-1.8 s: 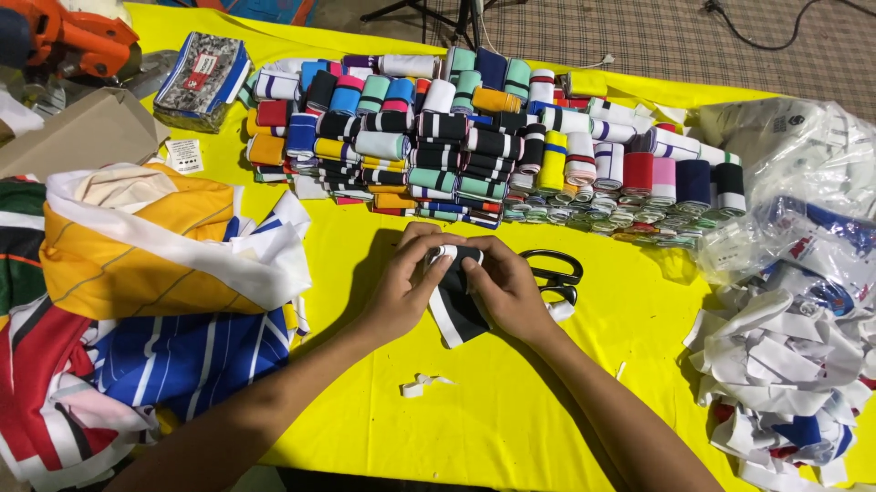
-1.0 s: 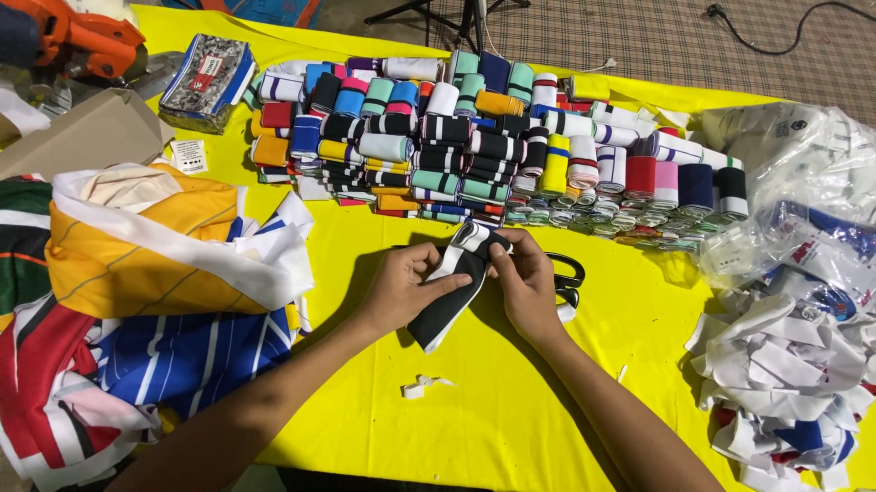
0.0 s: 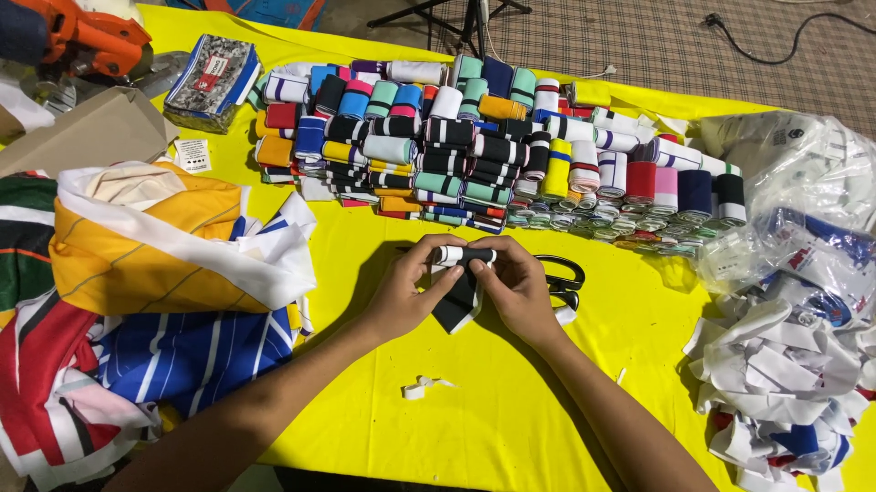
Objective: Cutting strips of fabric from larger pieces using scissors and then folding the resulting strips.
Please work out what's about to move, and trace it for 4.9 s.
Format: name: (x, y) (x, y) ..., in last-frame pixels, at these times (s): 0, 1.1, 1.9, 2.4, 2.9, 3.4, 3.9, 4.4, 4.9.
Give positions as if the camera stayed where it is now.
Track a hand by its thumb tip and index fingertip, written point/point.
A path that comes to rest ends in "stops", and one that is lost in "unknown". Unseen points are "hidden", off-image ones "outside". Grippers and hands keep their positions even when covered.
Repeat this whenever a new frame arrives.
black fabric strip with white edges: (460, 279) (456, 278) (459, 276) (460, 273) (455, 258) (458, 256) (461, 261) (463, 258) (471, 252)
left hand: (457, 272)/(465, 246) (455, 265)/(468, 239) (463, 269)/(467, 232) (450, 268)/(464, 249) (456, 270)/(464, 223) (454, 266)/(459, 222) (458, 265)/(464, 244) stops
right hand: (477, 264)/(470, 244) (468, 276)/(463, 222) (474, 267)/(473, 238) (470, 267)/(478, 257) (454, 290)/(463, 218) (466, 269)/(471, 226) (473, 271)/(474, 259) (468, 273)/(476, 239) (476, 262)/(481, 240)

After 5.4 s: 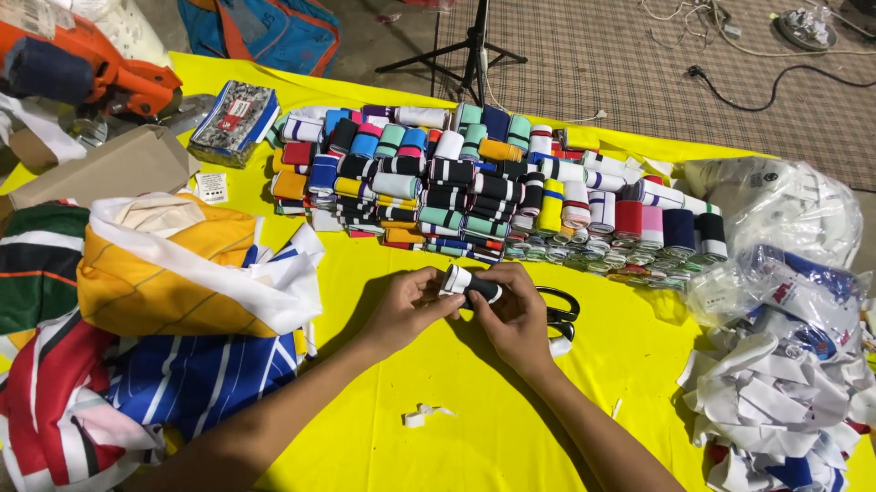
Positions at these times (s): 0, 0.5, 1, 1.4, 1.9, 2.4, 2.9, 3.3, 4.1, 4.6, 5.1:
black fabric strip with white edges: (472, 286) (467, 284) (469, 285) (469, 280) (456, 261) (392, 260) (412, 248) (516, 239) (492, 155) (478, 154) (473, 163)
left hand: (463, 299)/(461, 295) (452, 297)/(454, 283) (456, 297)/(455, 280) (453, 291)/(450, 280) (440, 264)/(434, 246) (370, 260)/(358, 252) (392, 250)/(381, 232) (508, 230)/(499, 218) (479, 153)/(480, 149) (462, 151)/(461, 144) (454, 166)/(454, 160)
right hand: (473, 296)/(478, 276) (473, 296)/(475, 279) (469, 301)/(474, 276) (472, 295)/(481, 272) (460, 276)/(472, 257) (405, 270)/(407, 249) (423, 265)/(425, 229) (532, 256)/(540, 232) (516, 157)/(509, 142) (493, 154)/(487, 142) (494, 161)/(488, 159)

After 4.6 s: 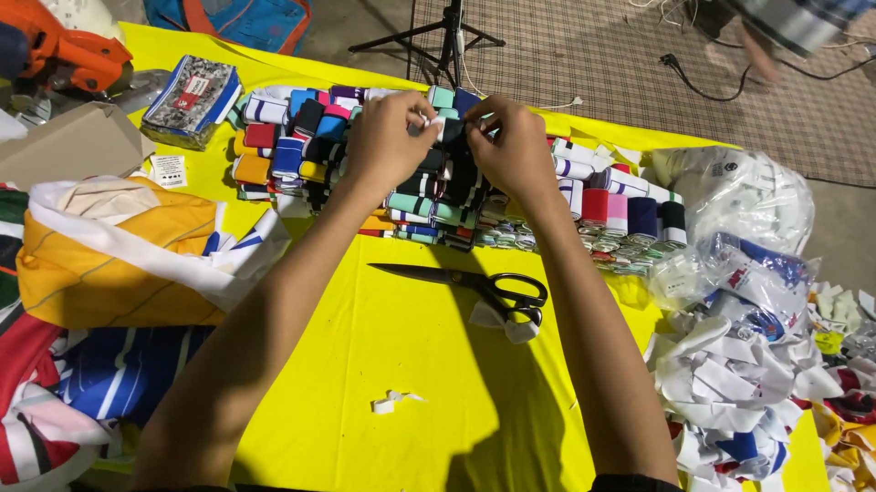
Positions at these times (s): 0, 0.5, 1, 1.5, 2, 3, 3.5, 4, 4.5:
golden pinstriped fabric with white border: (137, 257) (137, 257) (137, 257) (137, 257) (163, 268) (306, 265) (305, 259) (387, 280) (272, 269)
left hand: (435, 128)/(435, 121) (427, 144)/(428, 138) (427, 144)/(444, 129) (313, 299)/(311, 268) (308, 325)/(313, 291) (470, 337)/(470, 273) (429, 285)/(448, 284) (380, 278)/(396, 268) (432, 320)/(441, 290)
right hand: (467, 132)/(460, 120) (468, 140)/(462, 137) (468, 147)/(467, 136) (437, 313)/(451, 317) (377, 320)/(360, 321) (507, 270)/(482, 270) (466, 291)/(468, 293) (570, 250)/(545, 249) (431, 331)/(437, 306)

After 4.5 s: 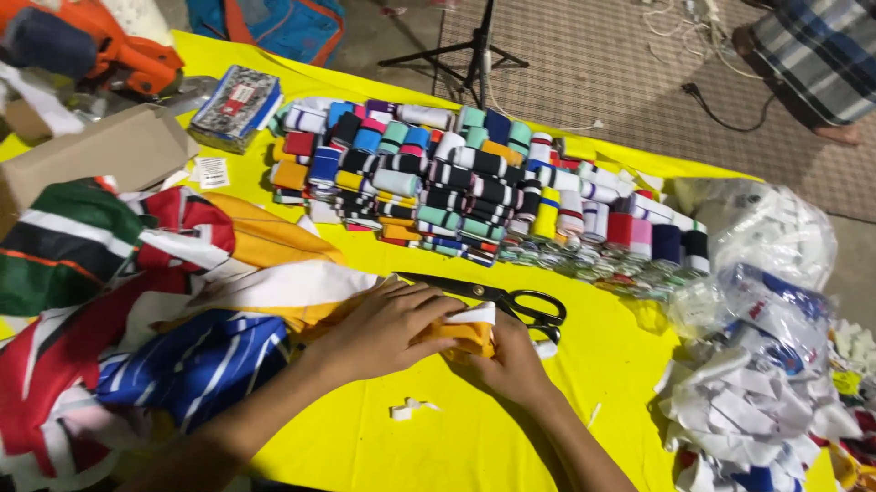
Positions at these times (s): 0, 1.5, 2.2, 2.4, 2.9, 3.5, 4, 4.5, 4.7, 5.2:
golden pinstriped fabric with white border: (301, 280) (143, 300) (143, 300) (143, 300) (171, 218) (158, 208) stops
green, black and orange fabric: (68, 250) (130, 232) (236, 266) (216, 175) (171, 127) stops
blue fabric with white stripes: (196, 362) (196, 362) (196, 362) (196, 362) (196, 362) (148, 298) (165, 316) (195, 243) (181, 245) (169, 299)
yellow fabric with purple and white stripes: hidden hidden hidden hidden outside outside outside outside outside (215, 327)
left hand: (452, 339)/(461, 311) (136, 340)/(87, 313) (160, 364)/(98, 292) (197, 339)/(121, 279) (61, 251)/(47, 241) (71, 283)/(87, 290) (95, 305)/(97, 256) (147, 263)/(136, 245) (139, 268)/(108, 222) (206, 312)/(205, 256)
right hand: (448, 349)/(456, 325) (115, 208)/(97, 216) (188, 283)/(200, 283) (122, 204)/(147, 186) (222, 368)/(241, 309) (212, 280)/(196, 261) (182, 326)/(183, 314) (216, 372)/(225, 322) (232, 335)/(239, 331) (447, 247)/(434, 220)

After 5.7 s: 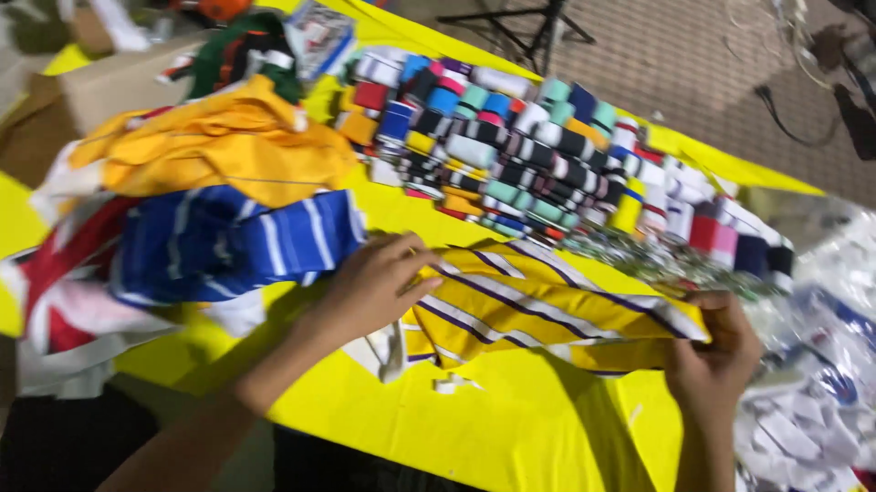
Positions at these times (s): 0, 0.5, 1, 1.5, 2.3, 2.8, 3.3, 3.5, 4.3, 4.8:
yellow fabric with purple and white stripes: (534, 307) (659, 352) (676, 392) (572, 335) (533, 319) (532, 324) (533, 325) (546, 335) (532, 332) (550, 325)
left hand: (439, 281)/(441, 263) (499, 318)/(500, 323) (514, 354)/(509, 337) (424, 254)/(444, 250) (411, 248)/(399, 230) (401, 237)/(404, 180) (413, 305)/(412, 214) (399, 299)/(376, 200) (422, 349)/(426, 249) (424, 308)/(419, 222)
right hand: (670, 313)/(684, 315) (590, 377)/(605, 302) (599, 351)/(610, 354) (608, 326)/(622, 317) (611, 334)/(612, 298) (627, 309)/(608, 296) (631, 338)/(609, 327) (662, 341)/(654, 282) (616, 367)/(664, 315) (587, 406)/(590, 375)

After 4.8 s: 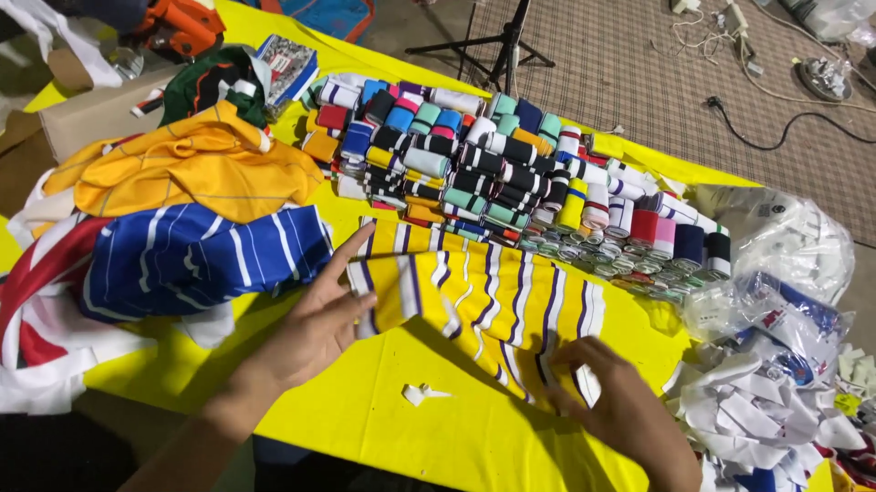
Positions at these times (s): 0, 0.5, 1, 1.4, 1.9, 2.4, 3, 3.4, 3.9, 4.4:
yellow fabric with purple and white stripes: (479, 303) (475, 295) (468, 309) (472, 295) (475, 291) (487, 291) (488, 289) (502, 298) stops
left hand: (371, 300)/(370, 225) (384, 291)/(393, 249) (400, 332)/(394, 252) (409, 326)/(368, 260) (483, 337)/(471, 248) (454, 280)/(463, 266) (430, 281)/(437, 261) (583, 420)/(607, 399) (567, 371)/(587, 369) (615, 418)/(619, 414)
right hand: (545, 394)/(548, 366) (566, 356)/(563, 349) (467, 387)/(472, 351) (503, 340)/(500, 338) (540, 304)/(530, 298) (456, 391)/(470, 360) (552, 356)/(549, 351) (642, 426)/(625, 402) (630, 432)/(626, 419) (650, 433)/(650, 420)

